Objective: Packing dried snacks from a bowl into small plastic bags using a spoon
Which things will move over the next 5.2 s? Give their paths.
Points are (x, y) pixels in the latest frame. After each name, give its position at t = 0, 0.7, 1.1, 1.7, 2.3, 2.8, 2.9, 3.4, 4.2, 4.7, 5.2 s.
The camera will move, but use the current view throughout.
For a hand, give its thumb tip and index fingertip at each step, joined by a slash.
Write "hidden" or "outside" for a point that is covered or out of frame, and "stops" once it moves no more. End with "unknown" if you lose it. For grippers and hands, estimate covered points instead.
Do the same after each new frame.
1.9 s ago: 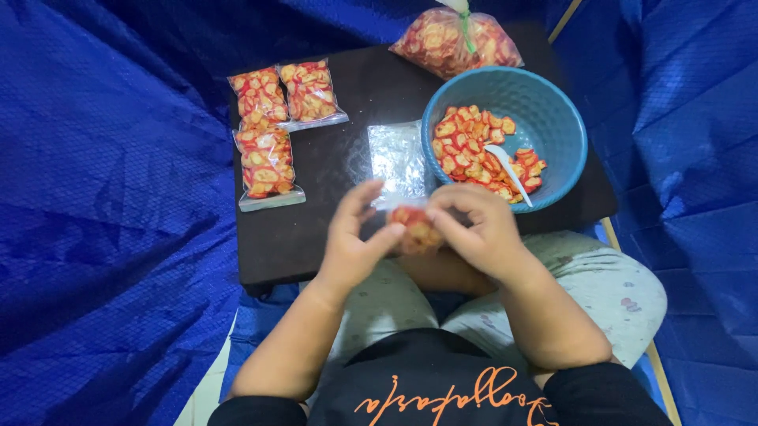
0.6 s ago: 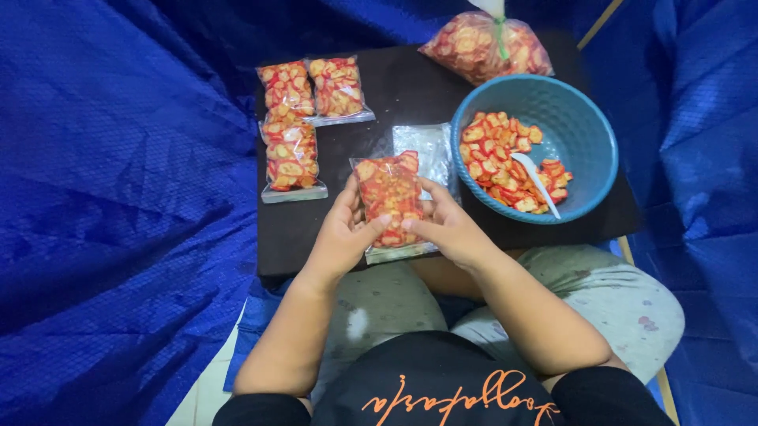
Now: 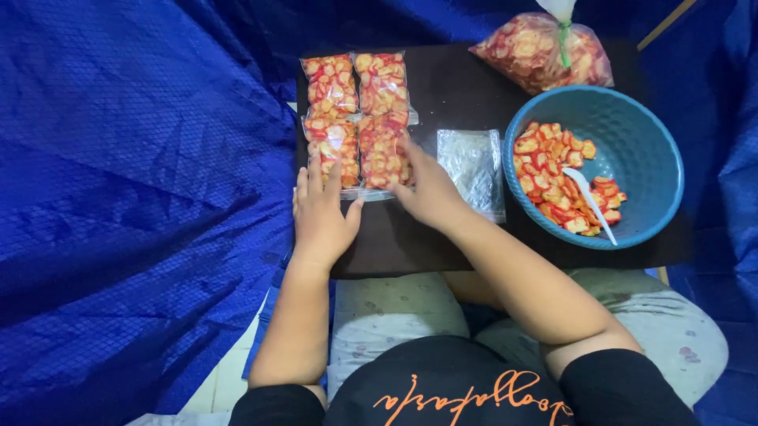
small clear zip bag: (471, 170) (463, 174) (453, 194) (525, 224) (501, 255) (510, 267) (509, 265) (515, 255) (511, 251) (513, 229) (519, 215)
left hand: (360, 205)/(339, 166) (429, 241)/(432, 198) (438, 246)/(435, 194) (449, 228)/(441, 180) (486, 252)/(487, 249) (493, 274)/(495, 257) (489, 263)/(492, 258) (490, 257)/(477, 254) (450, 248)/(446, 196) (430, 217)/(425, 192) (501, 257)/(521, 174)
right hand: (388, 192)/(398, 143) (459, 219)/(454, 203) (465, 223)/(459, 207) (536, 234)/(562, 201) (495, 257)/(504, 247) (507, 254)/(505, 247) (507, 256)/(508, 245) (513, 265)/(509, 266) (515, 274)/(515, 256) (512, 265)/(534, 207) (495, 239)/(507, 191)

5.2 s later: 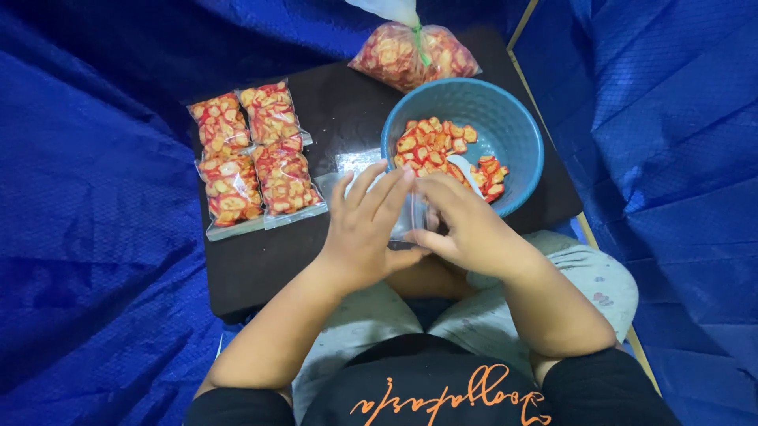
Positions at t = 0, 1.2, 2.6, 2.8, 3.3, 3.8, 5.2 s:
small clear zip bag: (403, 217) (343, 159) (349, 163) stops
white plastic spoon: (467, 173) (466, 167) (460, 149) (462, 148) (453, 134) (427, 125) (451, 133)
left hand: (423, 249)/(411, 171) (365, 194)/(330, 115) (374, 197)/(345, 119) stops
right hand: (408, 236)/(407, 189) (473, 223)/(475, 188) (486, 146)/(479, 146) (496, 140)/(485, 142) (480, 142)/(473, 140) (453, 129)/(445, 130) (478, 141)/(474, 136)

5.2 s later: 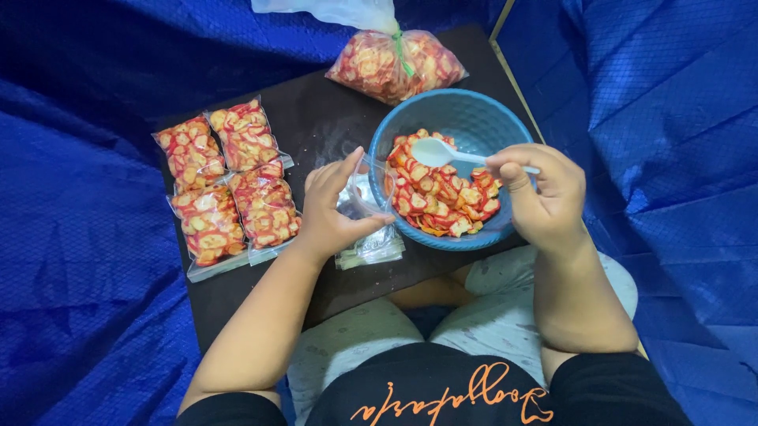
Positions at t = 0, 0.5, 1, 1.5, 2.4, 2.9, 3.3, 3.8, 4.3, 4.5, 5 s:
white plastic spoon: (467, 159) (462, 184) (459, 192) (473, 175) (466, 193) (431, 173) (395, 205) (387, 197) (457, 151) (483, 168) (475, 185)
right hand: (496, 168)/(489, 161) (503, 160)/(489, 171) (495, 171)/(481, 180) (530, 156)/(512, 165) (503, 171)/(490, 182) (469, 187)/(457, 184) (406, 207)/(401, 207) (390, 196)/(386, 195) (526, 151)/(489, 157) (529, 154)/(506, 166) (511, 170)/(498, 184)

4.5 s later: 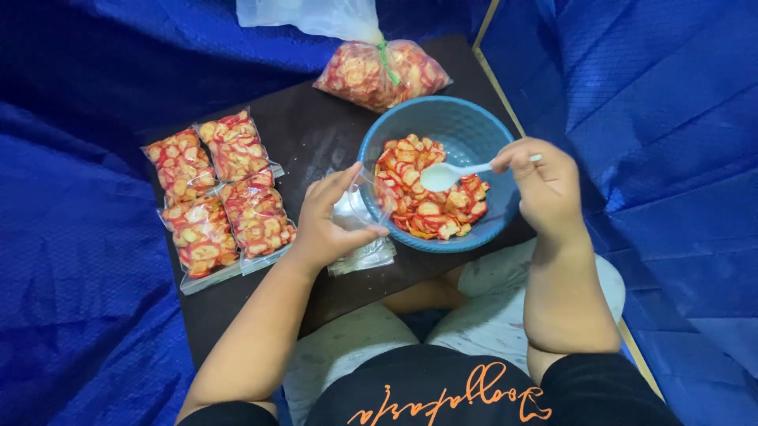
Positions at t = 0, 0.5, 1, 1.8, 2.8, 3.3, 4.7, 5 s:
white plastic spoon: (471, 169) (464, 187) (459, 191) (439, 184) (470, 194) (471, 181) (449, 174) (447, 174)
right hand: (516, 154)/(494, 167) (499, 171)/(487, 185) (496, 173)/(485, 183) (484, 187)/(470, 187) (496, 164)/(487, 183) (506, 132)/(493, 152) (476, 148)/(465, 164) (481, 144)/(469, 157)

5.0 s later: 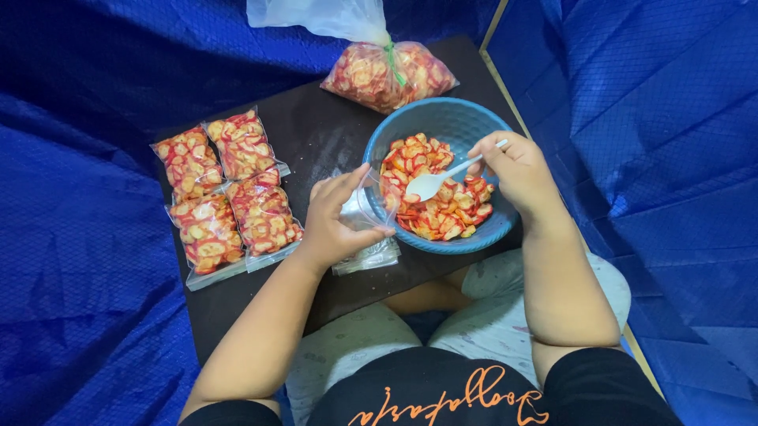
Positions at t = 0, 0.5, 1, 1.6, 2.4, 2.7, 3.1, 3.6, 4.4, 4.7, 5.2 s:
white plastic spoon: (451, 172) (453, 163) (456, 161) (464, 148) (441, 169) (458, 174) (497, 170) (459, 196) (473, 160) (458, 170) (464, 168)
right hand: (485, 141)/(473, 155) (504, 137)/(487, 148) (480, 140)/(473, 153) (514, 122)/(496, 134) (478, 165)/(463, 170) (487, 169)/(481, 174) (503, 146)/(511, 159) (463, 167)/(463, 183) (495, 149)/(488, 166) (481, 157)/(473, 168) (505, 139)/(491, 153)

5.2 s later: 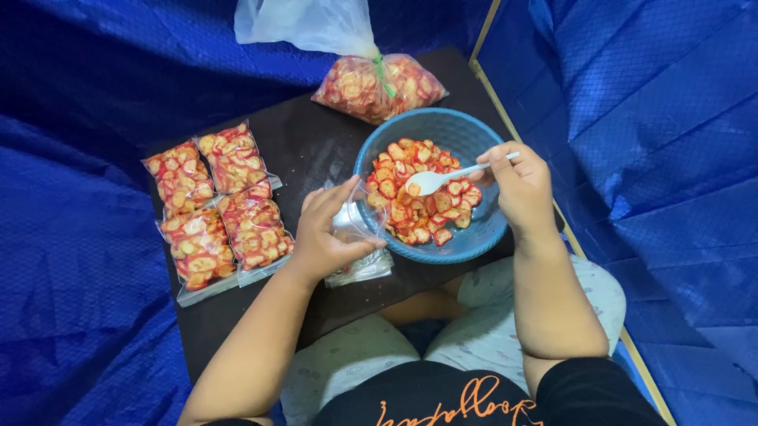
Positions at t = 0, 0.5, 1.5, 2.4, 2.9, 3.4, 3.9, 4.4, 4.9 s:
white plastic spoon: (455, 175) (449, 171) (445, 166) (447, 177) (454, 165) (451, 175) (450, 171) (435, 183) (449, 168)
right hand: (494, 146)/(481, 160) (496, 164)/(478, 169) (499, 164)/(477, 168) (485, 150)/(472, 160) (486, 167)/(473, 169) (483, 154)/(471, 165) (507, 143)/(485, 158) (455, 172)/(446, 180) (499, 150)/(486, 163)

